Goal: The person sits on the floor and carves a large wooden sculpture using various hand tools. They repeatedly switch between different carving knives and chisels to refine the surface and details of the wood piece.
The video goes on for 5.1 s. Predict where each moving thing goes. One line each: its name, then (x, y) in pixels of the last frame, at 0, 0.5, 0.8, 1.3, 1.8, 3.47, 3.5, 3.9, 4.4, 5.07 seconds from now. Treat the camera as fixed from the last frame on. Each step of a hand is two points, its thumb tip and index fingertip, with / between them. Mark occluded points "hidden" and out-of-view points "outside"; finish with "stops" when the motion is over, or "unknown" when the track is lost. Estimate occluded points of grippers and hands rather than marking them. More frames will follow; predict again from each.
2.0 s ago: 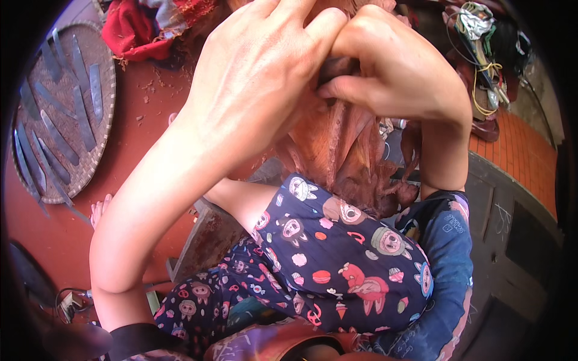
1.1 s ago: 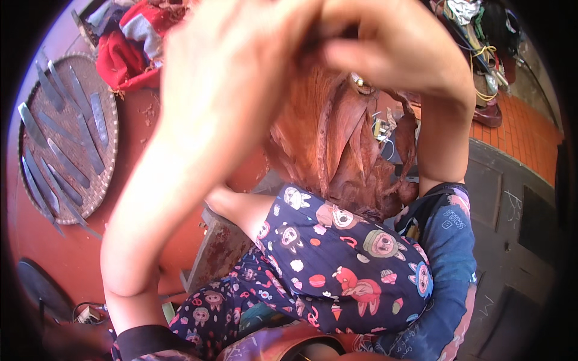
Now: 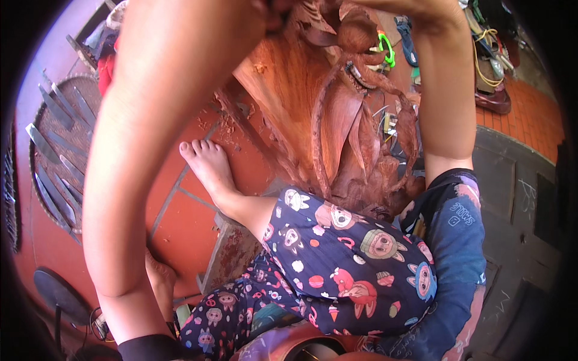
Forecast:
flat steel scraper blade with angled tip: (312, 17) (311, 20) (316, 13) hidden hidden (290, 50) (286, 30) (284, 26) (283, 22) (352, 1)
left hand: (266, 5)/outside (264, 12)/outside (270, 13)/outside (266, 3)/outside (261, 9)/outside (247, 28)/outside (246, 28)/outside (236, 26)/outside (245, 21)/outside (297, 184)/(302, 142)
right hand: outside/(273, 6) (316, 15)/(299, 24) (318, 26)/(295, 29) (310, 6)/(284, 5) outside (300, 37)/(280, 45) (300, 38)/(280, 46) (291, 13)/(263, 16) (292, 43)/(282, 48) outside

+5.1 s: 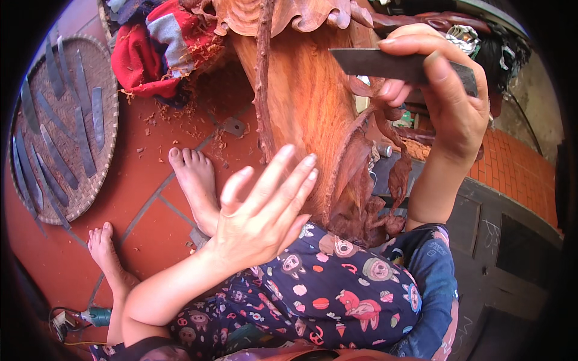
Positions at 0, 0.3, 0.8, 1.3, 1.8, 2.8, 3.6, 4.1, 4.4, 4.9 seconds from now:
flat steel scraper blade with angled tip: (402, 69) (392, 91) (373, 100) (360, 105) (346, 110) (377, 55) (391, 86) hidden hidden hidden
left hand: (295, 213)/(307, 175) (282, 168)/(304, 121) (319, 90)/(364, 44) (301, 89)/(323, 55) (329, 73)/(347, 56) (322, 77)/(342, 51) (337, 77)/(365, 53) (318, 81)/(351, 53) (311, 81)/(347, 51) (304, 85)/(345, 56)
right hand: (429, 69)/(391, 49) (382, 102)/(373, 77) (356, 125)/(353, 107) (330, 82)/(315, 71) (335, 128)/(331, 126) (363, 81)/(352, 69) (367, 95)/(364, 93) (365, 91)/(360, 88) (352, 88)/(348, 88) (339, 49)/(330, 50)

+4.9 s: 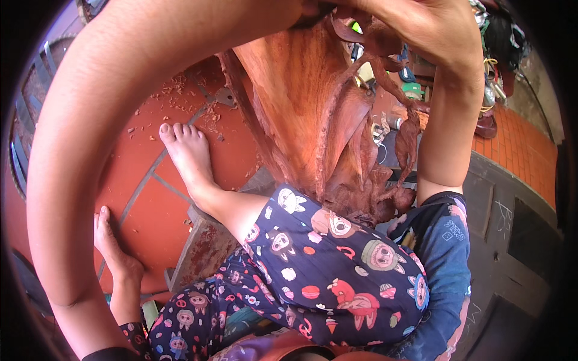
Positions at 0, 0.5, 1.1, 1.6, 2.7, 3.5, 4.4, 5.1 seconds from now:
flat steel scraper blade with angled tip: hidden (334, 12) (316, 32) (395, 0) (431, 15) (391, 21) (394, 11) (425, 14)
left hand: (284, 35)/outside (274, 38)/outside (268, 31)/outside outside (231, 97)/(276, 34) (307, 164)/(327, 110) (379, 183)/(389, 95) (374, 192)/(388, 124)
right hand: outside (316, 25)/(302, 27) (310, 42)/(297, 41) outside outside (367, 26)/(363, 6) (372, 15)/outside (386, 30)/(382, 4)

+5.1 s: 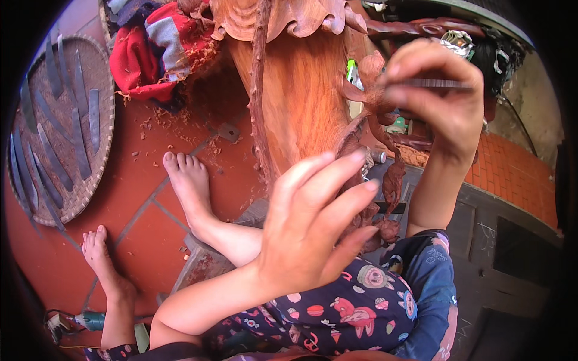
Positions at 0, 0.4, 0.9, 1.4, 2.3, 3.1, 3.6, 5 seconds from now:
flat steel scraper blade with angled tip: (420, 84) (365, 69) (365, 70) (359, 87) (358, 74) (358, 93) (359, 40) (364, 83)
left hand: (367, 226)/(383, 177) (397, 199)/(404, 109) (396, 195)/(383, 102) (391, 171)/(383, 73) (402, 173)/(377, 63) (401, 183)/(369, 70) (409, 167)/(382, 51) (393, 173)/(374, 72)
right hand: (387, 96)/(388, 75) (342, 80)/(338, 63) (348, 78)/(343, 59) (346, 78)/(333, 69) (346, 64)/(341, 52) (347, 80)/(341, 68) (366, 46)/(355, 34) (358, 81)/(354, 70)

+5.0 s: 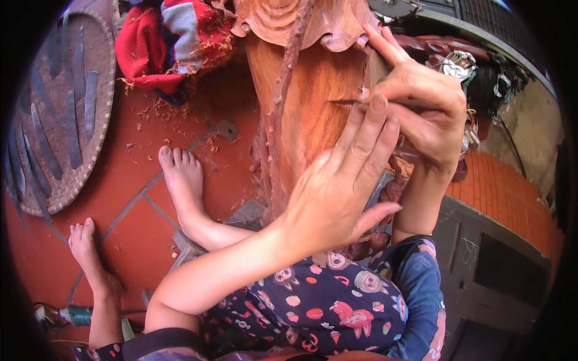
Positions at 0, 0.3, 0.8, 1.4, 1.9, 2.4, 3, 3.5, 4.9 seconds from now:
flat steel scraper blade with angled tip: (379, 103) (380, 110) (379, 98) (387, 112) (381, 81) (366, 97) (359, 109) (406, 71) (390, 106)
left hand: (393, 190)/(393, 94) (405, 208)/(407, 100) (398, 237)/(411, 156) (394, 210)/(391, 116) (401, 194)/(374, 85) (402, 221)/(346, 84) (401, 219)/(330, 75) (408, 202)/(354, 68) (410, 207)/(402, 83)
right hand: (374, 100)/(372, 88) (372, 97)/(367, 87) (358, 104)/(357, 88) (363, 105)/(350, 96) (354, 77)/(354, 71) (336, 85)/(334, 75) (334, 83)/(326, 72) (361, 59)/(362, 46) (372, 97)/(364, 80)

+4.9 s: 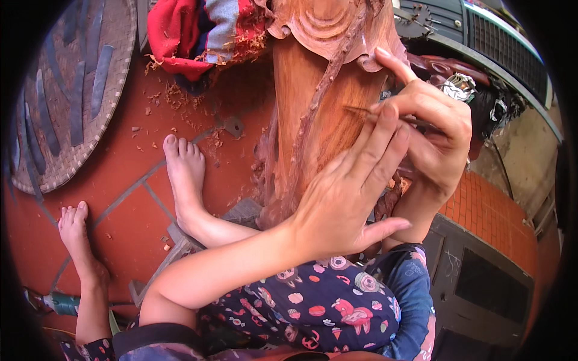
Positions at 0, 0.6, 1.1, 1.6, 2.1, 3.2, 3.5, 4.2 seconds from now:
flat steel scraper blade with angled tip: (397, 118) (379, 147) (355, 183) hidden (61, 101) (57, 109) stops
wide dark steel blade with narrow tang: (70, 23) (70, 23) (70, 23) (70, 23) (70, 23) hidden (309, 188) (227, 31)
left hand: (410, 210)/(419, 101) (404, 204)/(440, 162) (291, 174)/(290, 162) unknown
right hand: (387, 109)/(385, 93) (422, 152)/(436, 135) (376, 210)/(382, 90) (337, 177)/(323, 129) (329, 184)/(312, 149) (318, 258)/(296, 228) (322, 268)/(299, 176) (338, 229)/(330, 191)

